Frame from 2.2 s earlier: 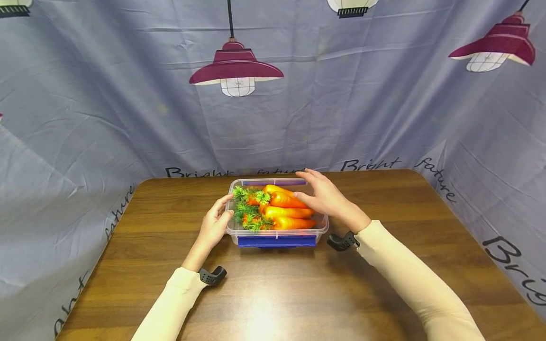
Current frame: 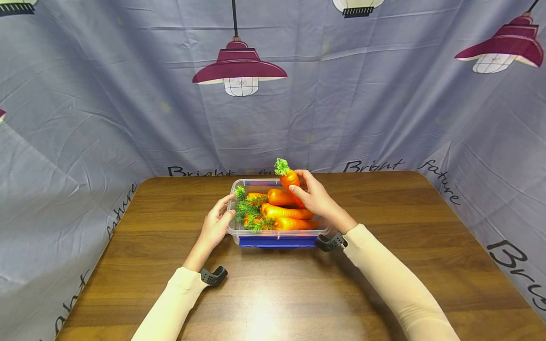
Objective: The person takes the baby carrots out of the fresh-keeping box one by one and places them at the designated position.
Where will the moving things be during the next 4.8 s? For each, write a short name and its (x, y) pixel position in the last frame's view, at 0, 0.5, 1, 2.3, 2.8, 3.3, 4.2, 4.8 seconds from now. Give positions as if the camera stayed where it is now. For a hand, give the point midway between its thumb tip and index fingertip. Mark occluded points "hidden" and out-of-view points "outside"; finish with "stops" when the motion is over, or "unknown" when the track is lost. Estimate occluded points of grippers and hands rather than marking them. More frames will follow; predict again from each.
orange toy carrot with green top: (293, 187) (306, 176) (330, 180) (341, 211) stops
right hand: (296, 181) (315, 163) (339, 166) (346, 200) (347, 199) (350, 198) (320, 170) (289, 187)

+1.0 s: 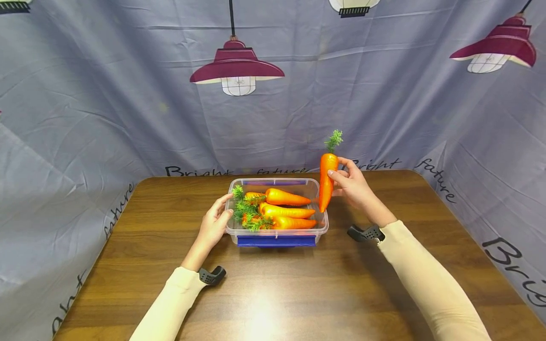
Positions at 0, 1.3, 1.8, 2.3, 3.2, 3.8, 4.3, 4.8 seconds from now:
orange toy carrot with green top: (327, 178) (338, 209) stops
right hand: (337, 165) (344, 199) (345, 198) (347, 197) (318, 169) (287, 186) (282, 195) (282, 196)

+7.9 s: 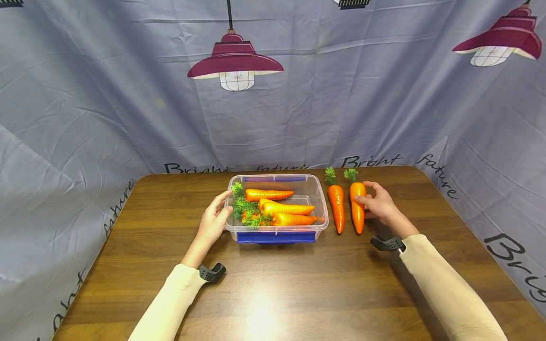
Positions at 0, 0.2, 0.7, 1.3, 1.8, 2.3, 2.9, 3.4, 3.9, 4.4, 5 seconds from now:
orange toy carrot with green top: (285, 209) (285, 209) (285, 209) (285, 209) (285, 209) (285, 209) (278, 208) (278, 208) (274, 207) (268, 207) (279, 200)
right hand: (364, 191) (362, 192) (358, 192) (368, 186) (345, 170) (291, 187) (280, 203) (280, 202) (276, 200) (267, 203) (276, 193)

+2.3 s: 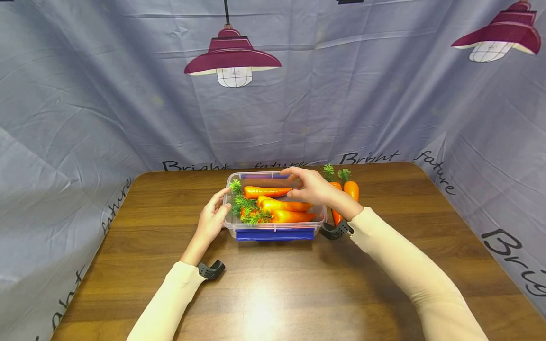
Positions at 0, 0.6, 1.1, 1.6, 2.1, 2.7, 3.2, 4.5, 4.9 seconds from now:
orange toy carrot with green top: (284, 207) (277, 205) (277, 205) (272, 204) (267, 204) (278, 197) (291, 182) (371, 195) (367, 201)
right hand: (290, 184) (279, 200) (279, 199) (275, 197) (265, 200) (274, 190) (294, 167) (378, 180) (373, 187)

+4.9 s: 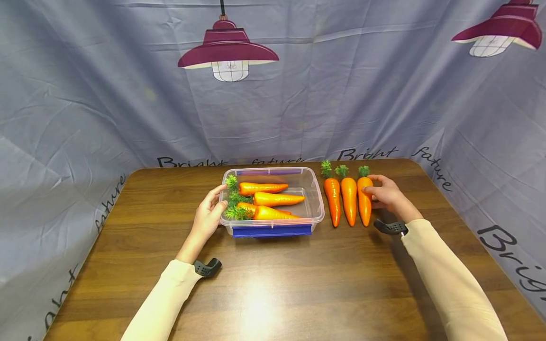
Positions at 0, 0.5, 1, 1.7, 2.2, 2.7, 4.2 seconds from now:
right hand: (371, 184) (372, 183) (372, 184) (375, 183) (357, 164) (296, 183) (270, 206)

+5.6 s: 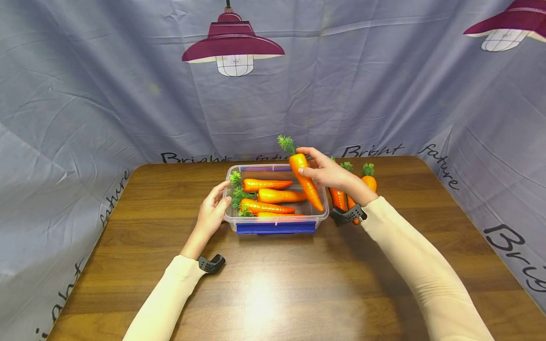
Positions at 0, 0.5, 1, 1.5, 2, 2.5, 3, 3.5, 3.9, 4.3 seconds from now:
orange toy carrot with green top: (305, 178) (347, 173) (382, 182) (391, 193) (387, 197) stops
right hand: (303, 160) (349, 155) (387, 166) (399, 178) (393, 183) (390, 185) (392, 182) (404, 173) (375, 161) (331, 158)

